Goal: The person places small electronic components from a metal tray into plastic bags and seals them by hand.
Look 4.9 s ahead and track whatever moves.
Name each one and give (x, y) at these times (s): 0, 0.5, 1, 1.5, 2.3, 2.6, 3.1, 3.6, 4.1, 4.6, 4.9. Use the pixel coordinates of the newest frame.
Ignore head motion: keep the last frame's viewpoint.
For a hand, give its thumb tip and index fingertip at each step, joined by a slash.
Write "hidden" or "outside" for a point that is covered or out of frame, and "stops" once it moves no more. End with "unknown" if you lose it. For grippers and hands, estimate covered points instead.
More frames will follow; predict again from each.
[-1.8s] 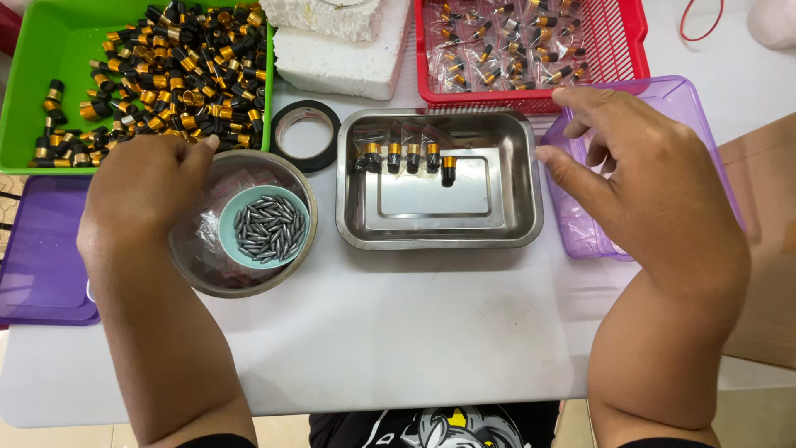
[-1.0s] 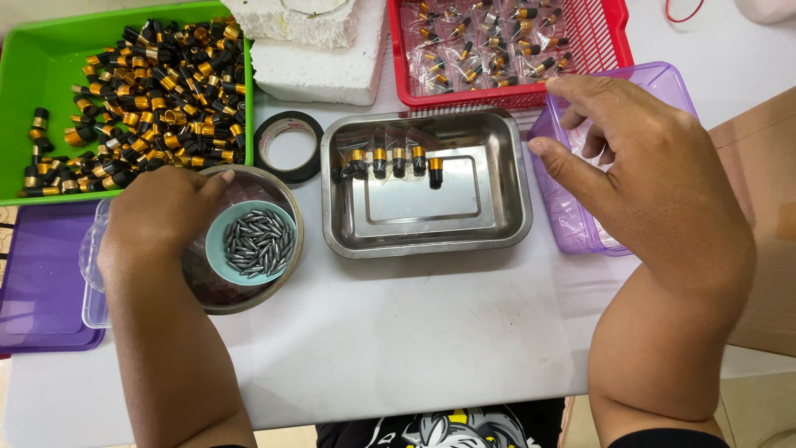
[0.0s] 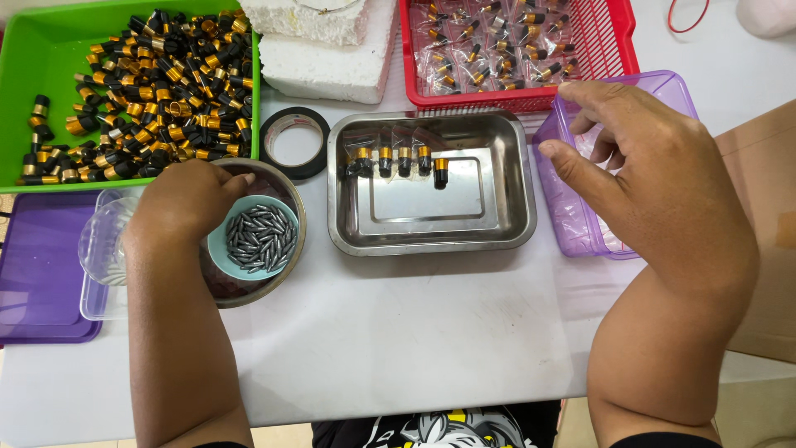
small clear zip bag with red seal: hidden hidden hidden hidden hidden (232, 185) (238, 167) (326, 202) (406, 237) (392, 234) (391, 253)
left hand: (248, 180)/(234, 209) (234, 197)/(241, 194) (234, 191)/(234, 200) (237, 193)/(244, 198) (221, 193)/(228, 197) (235, 190)/(225, 186) (224, 148)/(221, 172) (322, 204)/(309, 204) (409, 251)/(378, 242) (332, 214)/(340, 191) (357, 294)/(401, 205)
right hand: (550, 149)/(559, 90) (547, 150)/(559, 95) (555, 148)/(565, 91) (558, 147)/(570, 92) (561, 145)/(573, 90) (558, 144)/(570, 92) (543, 155)/(554, 98) (491, 180)/(498, 123) (410, 243)/(408, 214) (426, 236)/(426, 236) (431, 258)/(432, 269)

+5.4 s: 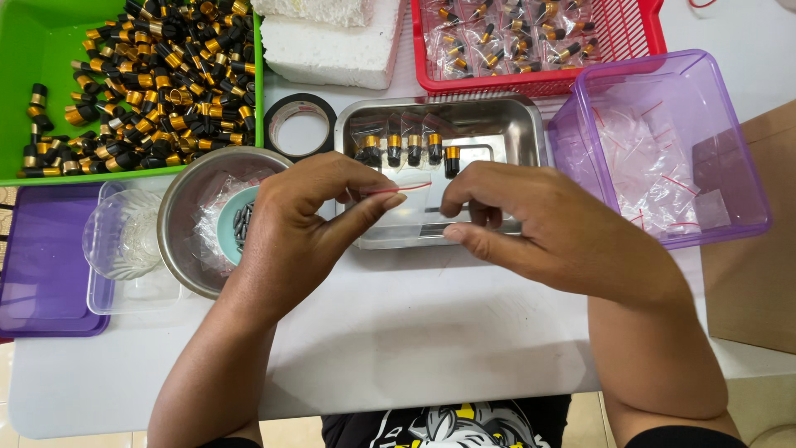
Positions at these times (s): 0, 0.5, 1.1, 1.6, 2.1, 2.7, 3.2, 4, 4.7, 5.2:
small clear zip bag with red seal: (398, 212) (391, 186) (419, 123) (424, 127) (430, 134) (427, 136) (436, 149) (431, 163) (443, 126) (448, 136)
black and gold cylindrical component: (451, 161) (451, 161) (451, 161) (450, 163) (466, 144) (527, 107) (548, 134) (513, 177) (531, 151) (528, 157)
left hand: (397, 199)/(393, 197) (380, 182)/(385, 173) (412, 129)/(399, 128) (403, 127)/(417, 117) (412, 139)/(422, 117) (443, 158)/(403, 128) (452, 178)/(415, 118) (447, 175)/(419, 126) (469, 162)/(460, 78) (478, 160)/(466, 87)
right hand: (452, 231)/(451, 221) (501, 159)/(514, 143) (499, 115)/(512, 102) (447, 171)/(459, 154) (473, 155)/(472, 139) (517, 134)/(537, 82) (518, 139)/(506, 136) (452, 187)/(444, 180) (466, 149)/(455, 151) (481, 161)/(450, 130)

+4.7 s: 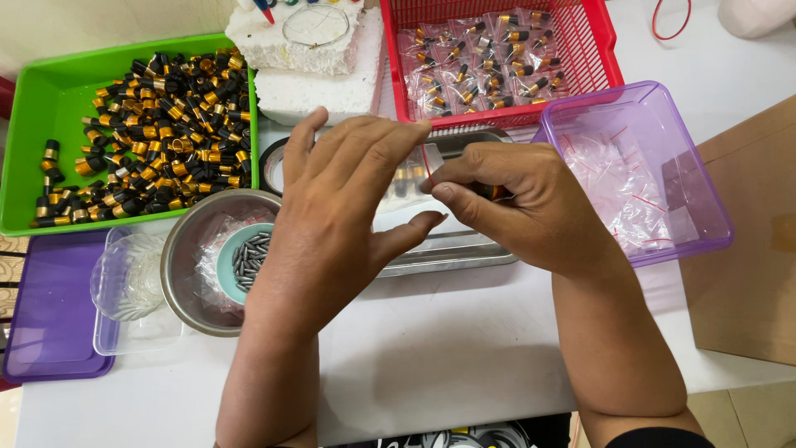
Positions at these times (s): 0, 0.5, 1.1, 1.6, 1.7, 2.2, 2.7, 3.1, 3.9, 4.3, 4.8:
small clear zip bag with red seal: (417, 172) (421, 181) (422, 186) (426, 194) (427, 195) (425, 195) (416, 185) (418, 182) (425, 191) (426, 188) (413, 178)
black and gold cylindrical component: (494, 192) (493, 198) (482, 220) (499, 235) (502, 232) (504, 233) (505, 230) (556, 208) (525, 226) (517, 180) (509, 129)
left hand: (442, 202)/(427, 133) (449, 200)/(433, 140) (445, 197)/(434, 139) (448, 210)/(440, 138) (453, 210)/(441, 140) (463, 219)/(438, 141) (450, 208)/(427, 150) (453, 204)/(426, 148) (458, 206)/(439, 163) (463, 203)/(440, 158) (453, 186)/(422, 143)
right hand: (438, 191)/(430, 193) (451, 203)/(424, 174) (436, 235)/(409, 172) (460, 243)/(412, 180) (466, 236)/(416, 183) (469, 240)/(407, 177) (473, 240)/(411, 197) (513, 202)/(506, 186) (485, 216)/(442, 155) (560, 110)/(531, 134) (511, 121)/(485, 92)

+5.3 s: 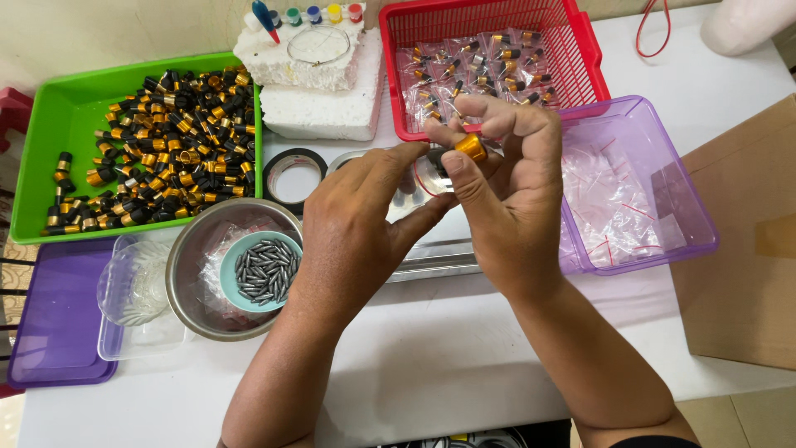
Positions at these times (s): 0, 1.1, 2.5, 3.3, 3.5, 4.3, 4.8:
small clear zip bag with red seal: (420, 178) (404, 185) (402, 177) (398, 169) (401, 168) (404, 154) (402, 169)
black and gold cylindrical component: (464, 153) (415, 176) (411, 181) (409, 170) (410, 170) (398, 159) (397, 175)
left hand: (455, 190)/(424, 147) (441, 182)/(422, 155) (433, 199)/(411, 142) (428, 191)/(371, 94) (433, 188)/(379, 92) (427, 176)/(378, 94) (428, 183)/(392, 103)
right hand: (455, 156)/(485, 134) (451, 166)/(443, 164) (446, 171)/(442, 176) (448, 166)/(439, 165) (452, 165)/(442, 165) (444, 170)/(431, 181) (444, 173)/(429, 189)

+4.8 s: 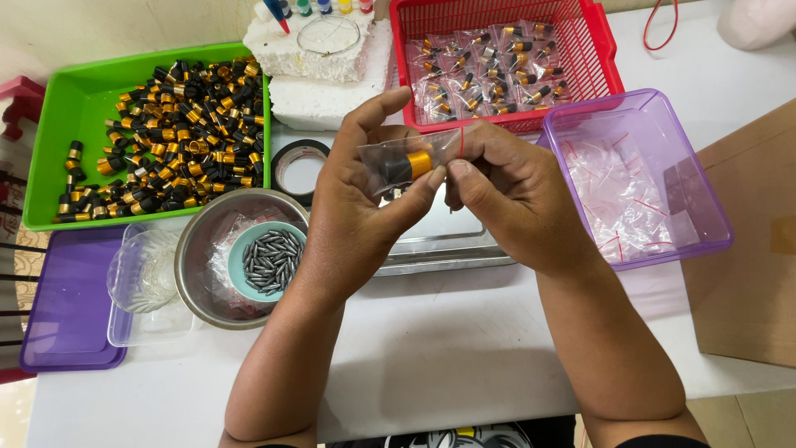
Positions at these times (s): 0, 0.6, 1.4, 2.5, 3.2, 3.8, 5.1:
small clear zip bag with red seal: (413, 161) (426, 146) (428, 142) (420, 156) (426, 163) (432, 169) (434, 171)
black and gold cylindrical component: (408, 167) (414, 161) (416, 148) (408, 167) (412, 176) (427, 187) (439, 190)
left hand: (439, 175)/(405, 94) (430, 170)/(423, 145) (428, 170)/(419, 116) (435, 177)/(427, 116) (445, 185)/(432, 116) (429, 162)/(416, 160) (443, 166)/(436, 158)
right hand: (456, 165)/(440, 180) (472, 152)/(463, 165) (459, 161)/(448, 139) (460, 159)/(448, 154) (464, 168)/(463, 166) (464, 166)/(467, 132) (469, 155)/(466, 160)

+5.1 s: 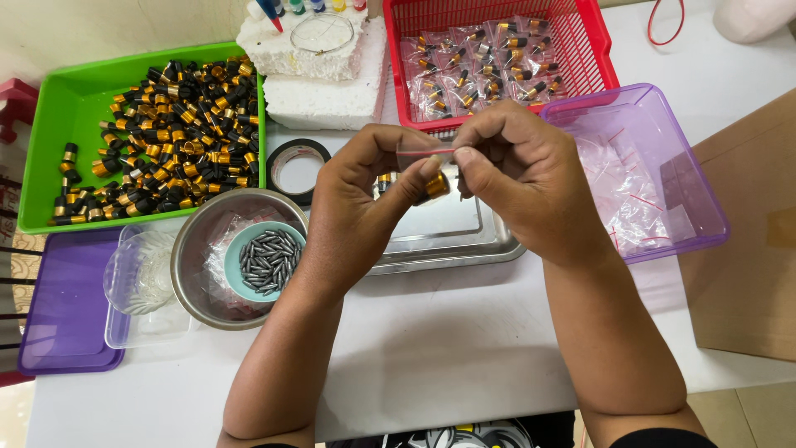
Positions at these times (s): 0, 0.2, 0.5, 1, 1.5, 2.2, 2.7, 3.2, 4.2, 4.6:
small clear zip bag with red seal: (427, 168) (434, 166) (445, 169) (451, 173) (449, 173) (427, 163) (427, 166) (437, 167) (453, 172) (438, 174)
left hand: (435, 162)/(428, 155) (414, 152)/(408, 152) (437, 167)/(433, 164) (438, 165)/(434, 167) (438, 166)/(434, 172) (444, 166)/(434, 159) (444, 168)/(438, 162) (425, 157)/(422, 155) (439, 165)/(436, 165) (418, 157)/(416, 162)
right hand: (461, 151)/(458, 157) (466, 146)/(466, 148) (453, 161)/(450, 160) (444, 168)/(446, 169) (444, 171)/(443, 171) (462, 153)/(459, 152) (457, 158)/(453, 154) (462, 152)/(462, 150) (446, 167)/(453, 169) (462, 163)/(468, 163)

